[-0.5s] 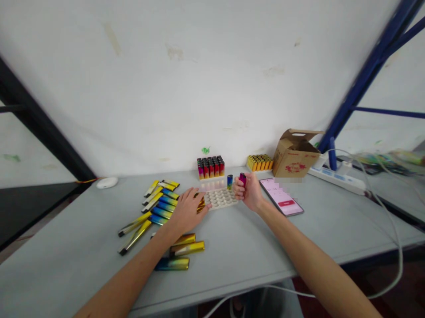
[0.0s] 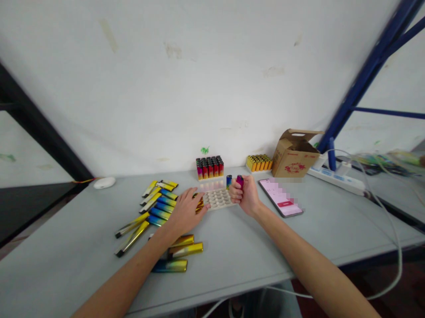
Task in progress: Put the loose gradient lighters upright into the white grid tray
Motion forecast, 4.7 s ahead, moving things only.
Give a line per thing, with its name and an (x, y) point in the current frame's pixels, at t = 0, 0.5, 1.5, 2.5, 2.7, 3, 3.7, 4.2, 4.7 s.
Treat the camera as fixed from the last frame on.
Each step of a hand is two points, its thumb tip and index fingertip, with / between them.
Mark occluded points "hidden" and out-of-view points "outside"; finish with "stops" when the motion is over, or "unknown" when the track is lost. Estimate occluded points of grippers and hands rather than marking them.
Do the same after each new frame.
magenta-gold gradient lighter: (240, 183) (242, 182) (234, 183) (230, 180) (230, 181) (230, 186) stops
left hand: (207, 205)/(205, 195) (206, 204)/(204, 195) (208, 208)/(206, 195) (206, 206)/(208, 197) (207, 206)/(208, 198) (206, 207)/(208, 198) (207, 206)/(208, 198) (199, 197)/(199, 191) (167, 196)/(175, 195)
right hand: (239, 174)/(241, 187) (240, 175)/(241, 183) (235, 173)/(230, 181) (231, 177)/(230, 172) (232, 179)/(230, 174) (230, 184)/(227, 180) (233, 183)/(231, 177) (233, 185)/(229, 176) (232, 187)/(229, 177)

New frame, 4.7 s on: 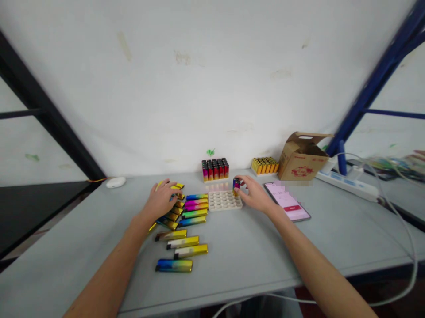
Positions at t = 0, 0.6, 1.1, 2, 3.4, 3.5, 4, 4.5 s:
blue-gold gradient lighter: hidden hidden (177, 193) (218, 193) (255, 177) (255, 178) (252, 180) (245, 184)
left hand: (174, 196)/(181, 195) (177, 197)/(182, 196) (179, 193)/(184, 193) (215, 202)/(211, 201) (211, 208)/(212, 201) (211, 208)/(213, 201) (211, 206)/(213, 206) (210, 206)/(212, 206)
right hand: (237, 189)/(234, 179) (238, 189)/(234, 179) (238, 186)/(236, 176) (223, 193)/(221, 188) (255, 167)/(252, 181) (255, 169)/(256, 183) (252, 174)/(254, 186) (245, 179)/(246, 189)

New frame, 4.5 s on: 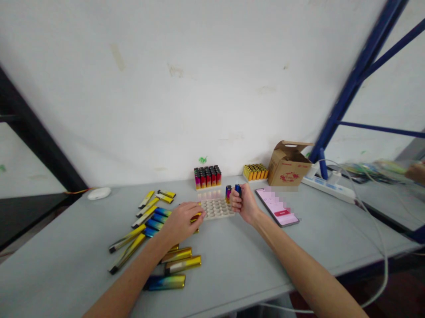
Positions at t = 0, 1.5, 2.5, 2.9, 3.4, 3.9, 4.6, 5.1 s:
blue-gold gradient lighter: (238, 191) (238, 179) (223, 192) stops
left hand: (203, 215)/(205, 215) (203, 214)/(206, 205) (204, 213)/(205, 209) (203, 210)/(206, 211) (201, 207)/(204, 209) (194, 203)/(196, 206) (180, 200)/(184, 198) (188, 207)/(187, 205)
right hand: (237, 186)/(239, 196) (240, 176)/(236, 172) (224, 191)/(218, 181) (224, 192)/(222, 174) (222, 196)/(222, 176) (233, 196)/(231, 182) (231, 196)/(228, 185) (231, 191)/(229, 183)

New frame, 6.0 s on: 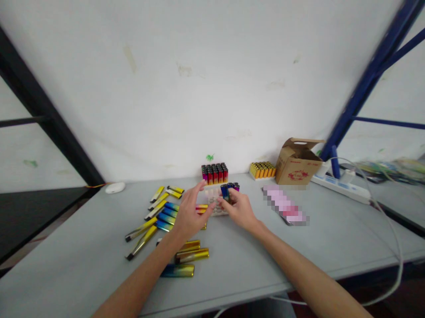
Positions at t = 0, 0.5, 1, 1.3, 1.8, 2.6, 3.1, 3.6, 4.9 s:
blue-gold gradient lighter: (224, 193) (231, 192) (246, 187) (244, 188) (240, 190) (237, 173) (220, 189) stops
left hand: (212, 203)/(205, 182) (214, 215)/(216, 202) (213, 218)/(216, 206) (214, 219)/(216, 206) (213, 217)/(215, 206) (210, 208)/(214, 206) (211, 212)/(214, 208) (210, 212)/(213, 208) (180, 208)/(184, 207)
right hand: (218, 199)/(220, 199) (231, 187)/(227, 195) (245, 179)/(248, 193) (242, 181)/(245, 194) (238, 183)/(240, 196) (235, 172)/(228, 170) (220, 192)/(218, 188) (222, 192)/(221, 189) (244, 184)/(239, 185)

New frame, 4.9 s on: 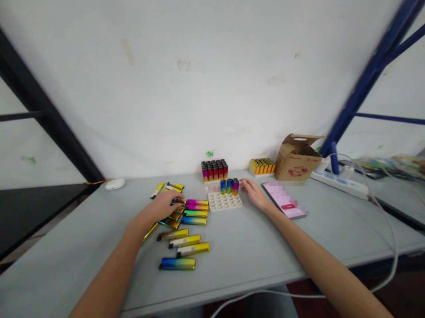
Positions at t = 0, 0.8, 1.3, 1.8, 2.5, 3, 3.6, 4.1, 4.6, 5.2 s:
blue-gold gradient lighter: (176, 202) (201, 187) (220, 193) (232, 184) (230, 184) (232, 182) (232, 186) (228, 188) (228, 187) (226, 182)
left hand: (180, 204)/(184, 203) (198, 185)/(192, 185) (215, 200)/(210, 200) (220, 209)/(216, 203) (208, 204)/(207, 202) (209, 205)/(206, 208) (209, 205)/(207, 208) (208, 204)/(208, 206) stops
right hand: (244, 180)/(239, 181) (231, 197)/(228, 184) (225, 197)/(223, 194) (228, 181)/(222, 179) (231, 176)/(229, 190) (234, 171)/(230, 189) (230, 179)/(233, 192) (226, 181)/(228, 193) (228, 176)/(226, 192) (225, 175)/(223, 180)

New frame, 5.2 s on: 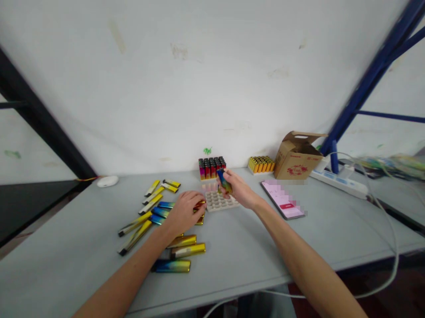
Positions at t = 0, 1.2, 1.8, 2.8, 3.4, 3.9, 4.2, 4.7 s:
blue-gold gradient lighter: (224, 181) (214, 186) stops
blue-gold gradient lighter: (165, 205) (165, 205) hidden (172, 191) (202, 188) (212, 191) (216, 193) (248, 174)
left hand: (205, 205)/(207, 203) (208, 210)/(212, 203) (190, 196)/(191, 194) (179, 195)/(181, 189) (201, 191)/(192, 187) (212, 203)/(213, 211) (212, 203)/(216, 217) (202, 195)/(204, 202)
right hand: (223, 173)/(221, 178) (216, 185)/(213, 180) (236, 176)/(233, 171) (246, 172)/(238, 175) (209, 196)/(207, 191) (215, 189)/(210, 189) (216, 189)/(205, 190) (244, 167)/(243, 172)

